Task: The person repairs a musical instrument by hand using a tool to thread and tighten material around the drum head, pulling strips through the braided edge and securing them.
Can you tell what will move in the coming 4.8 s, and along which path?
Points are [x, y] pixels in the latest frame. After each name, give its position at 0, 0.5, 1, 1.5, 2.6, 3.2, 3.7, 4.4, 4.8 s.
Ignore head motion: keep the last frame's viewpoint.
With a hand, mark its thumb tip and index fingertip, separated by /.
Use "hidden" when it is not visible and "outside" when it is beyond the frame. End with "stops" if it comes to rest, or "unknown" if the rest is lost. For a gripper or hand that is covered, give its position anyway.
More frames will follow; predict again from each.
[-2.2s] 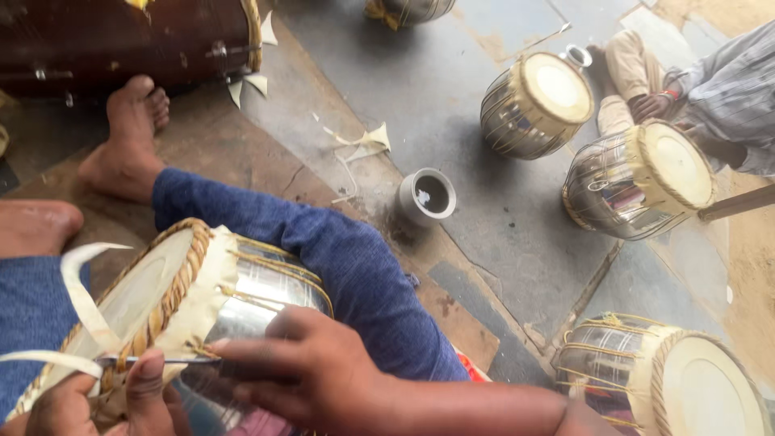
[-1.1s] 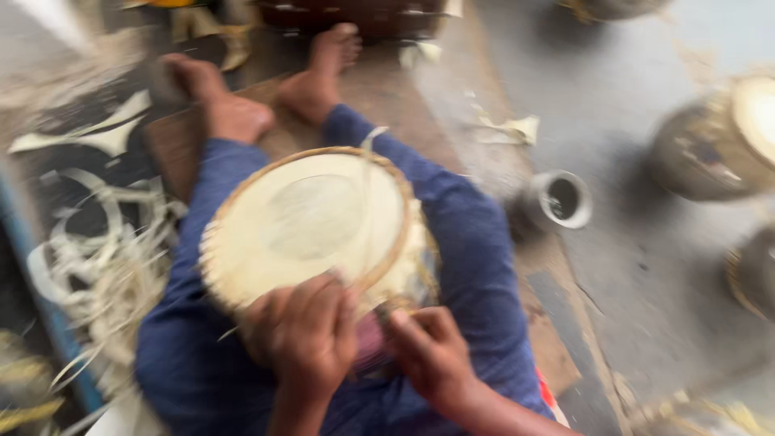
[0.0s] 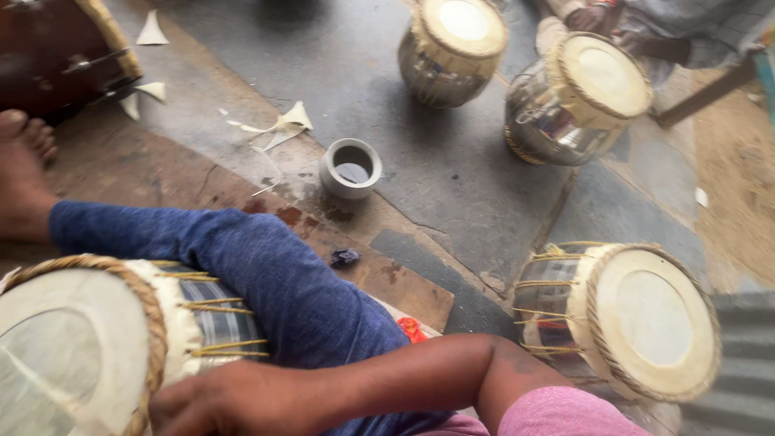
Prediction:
steel drum with partly woven rim: [103, 357] outside outside outside outside outside [66, 426] outside outside
left hand: [102, 373]/[72, 363] outside outside outside outside unknown
right hand: outside outside outside outside outside outside outside/[328, 433] outside [131, 432]/outside

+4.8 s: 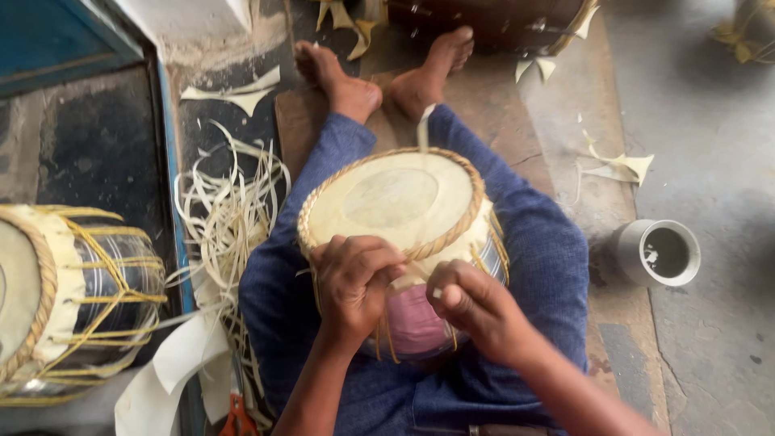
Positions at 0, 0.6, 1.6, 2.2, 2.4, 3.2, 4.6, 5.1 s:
wooden-handled awl: [496, 431] [465, 434] [483, 326] [493, 308] [440, 288] [499, 314] [481, 314] [471, 309]
pale hide lacing strip: [424, 279] [440, 320] stops
left hand: [405, 258]/[398, 252] [419, 244]/[405, 240] [444, 284]/[404, 245] [446, 277]/[402, 236] [449, 274]/[409, 236] [451, 292]/[409, 235] [454, 284]/[406, 235] [454, 262]/[395, 234]
right hand: [442, 284]/[437, 300] outside/[479, 421] [498, 370]/[494, 319] [511, 345]/[489, 285] [467, 321]/[437, 275] [511, 351]/[498, 282] [493, 359]/[483, 292] [481, 335]/[474, 289]

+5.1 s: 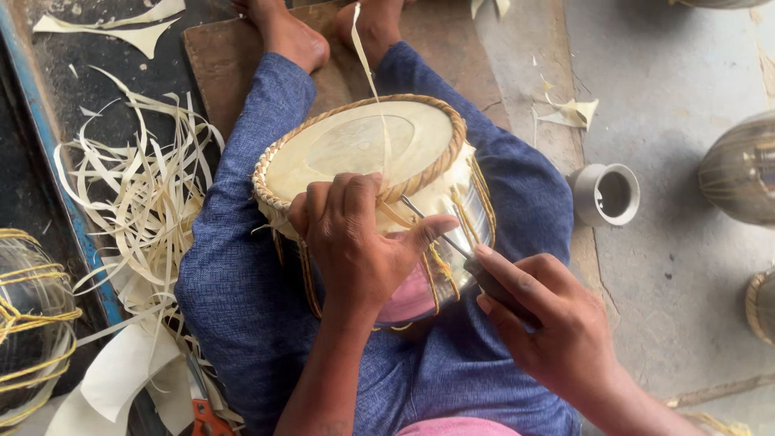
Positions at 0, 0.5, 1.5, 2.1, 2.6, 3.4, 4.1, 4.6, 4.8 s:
steel drum with partly woven rim: [375, 208] [378, 206] [374, 205] [370, 213] [367, 216] [371, 192] [387, 212] [409, 219] [413, 221]
wooden-handled awl: [484, 276] [490, 274] [495, 283] [484, 265] [476, 269] [437, 316] [431, 335] stops
pale hide lacing strip: [377, 97] [377, 97] [377, 97] [377, 97] [377, 97] [377, 97] [429, 301] [411, 216] [397, 271]
left hand: [457, 221]/[378, 188] [444, 213]/[382, 185] [454, 226]/[387, 188] [444, 218]/[380, 194] [428, 213]/[375, 191] [428, 252]/[409, 237] [421, 291]/[428, 265] [441, 297]/[420, 280] [455, 324]/[432, 289]
right hand: [485, 299]/[481, 251] [497, 304]/[490, 253] [510, 322]/[496, 255] [488, 294]/[483, 242] [481, 297]/[480, 247] [427, 346]/[434, 293] [471, 343]/[458, 353] [456, 297]/[458, 269] [449, 342]/[427, 310]

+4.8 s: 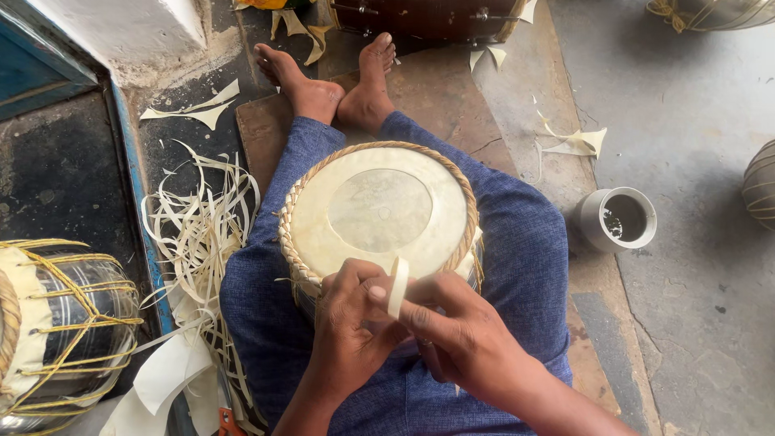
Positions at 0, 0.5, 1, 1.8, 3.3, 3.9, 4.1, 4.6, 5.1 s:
steel drum with partly woven rim: [381, 233] [377, 229] [370, 232] [363, 228] [392, 239] [389, 240] [382, 236] [366, 228] [383, 238]
wooden-handled awl: [430, 354] [430, 354] [430, 354] [430, 354] [415, 303] [477, 411] stops
pale hide lacing strip: [397, 286] [407, 293] [369, 256] [370, 260] [370, 189] [374, 232] [376, 240] [400, 267] [415, 283]
left hand: [420, 317]/[400, 288] [404, 309]/[405, 296] [377, 283]/[379, 267] [385, 283]/[380, 269] [387, 232]/[374, 221] [385, 255]/[376, 237] [378, 253]/[361, 233] [376, 247]/[363, 230] [382, 257]/[365, 238]
right hand: [421, 337]/[384, 298] [427, 308]/[422, 246] [442, 290]/[436, 255] [408, 285]/[400, 261] [435, 354]/[434, 299] [446, 292]/[447, 280] [397, 275]/[416, 270] [417, 271]/[424, 285] [454, 383]/[460, 363]

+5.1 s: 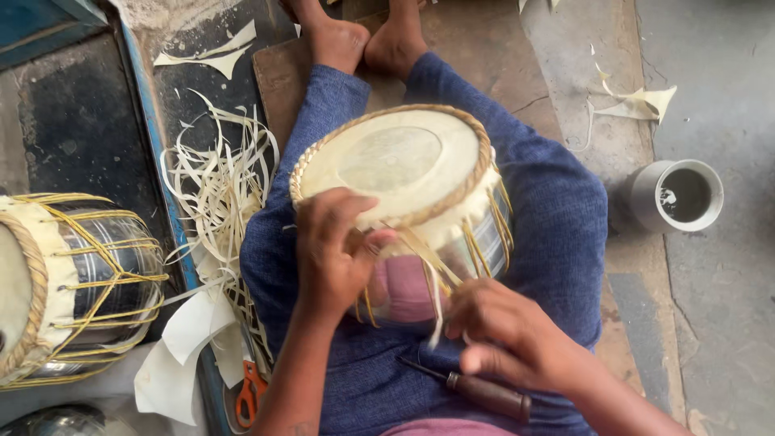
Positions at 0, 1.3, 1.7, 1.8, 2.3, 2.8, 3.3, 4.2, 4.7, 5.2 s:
steel drum with partly woven rim: [400, 208] [386, 177] [371, 179] [374, 177] [369, 176] [363, 174] [355, 195] [374, 204] [382, 197] [382, 197]
wooden-handled awl: [476, 390] [715, 130] [527, 218] [491, 215] [404, 219] [320, 200] [352, 239] [377, 248] stops
pale hide lacing strip: [434, 260] [446, 335] [446, 335] [446, 335] [446, 335] [446, 335] [446, 335] [415, 322] [398, 316] [395, 324]
left hand: [398, 229]/[379, 206] [401, 273]/[395, 258] [401, 277]/[395, 261] [400, 278]/[397, 261] [397, 269]/[399, 250] [384, 270]/[386, 253] [380, 273]/[377, 255] [367, 258]/[366, 245] [402, 332]/[395, 337] [382, 326]/[389, 320]
right hand: [469, 373]/[475, 349] [710, 149]/[723, 134] [604, 163]/[583, 163] [586, 162]/[562, 165] [476, 159]/[459, 173] [348, 196]/[371, 225] [387, 178]/[378, 196] [399, 361]/[398, 352] [395, 372]/[401, 379] [416, 359]/[411, 365]

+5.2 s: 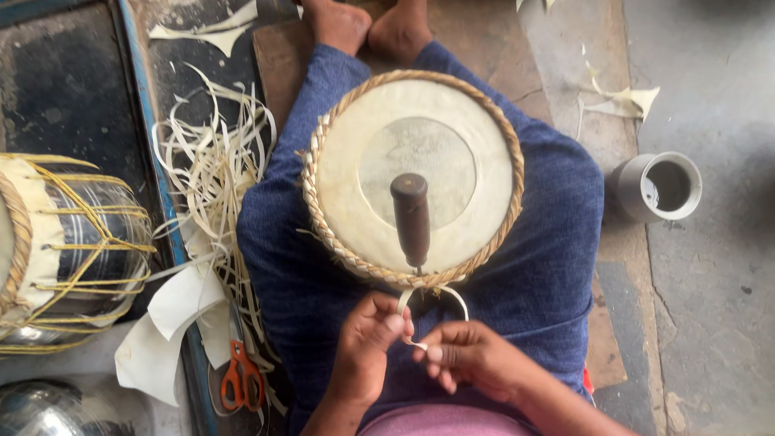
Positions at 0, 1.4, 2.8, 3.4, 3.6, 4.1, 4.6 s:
wooden-handled awl: [412, 225] [412, 225] [458, 169] hidden hidden hidden hidden
pale hide lacing strip: [404, 321] [408, 314] [407, 272] [416, 290] [421, 297] [479, 252] [451, 270]
left hand: [396, 320]/[403, 314] [417, 309]/[415, 302] [419, 284]/[411, 268] [422, 283]/[409, 257] [417, 287]/[411, 262] [420, 280]/[410, 256] [417, 276]/[406, 283]
right hand: [429, 354]/[422, 361] [430, 309]/[428, 294] [498, 109]/[478, 103] [593, 259]/[601, 258] [616, 220]/[619, 212] [447, 256]/[448, 254] [429, 242]/[435, 236]

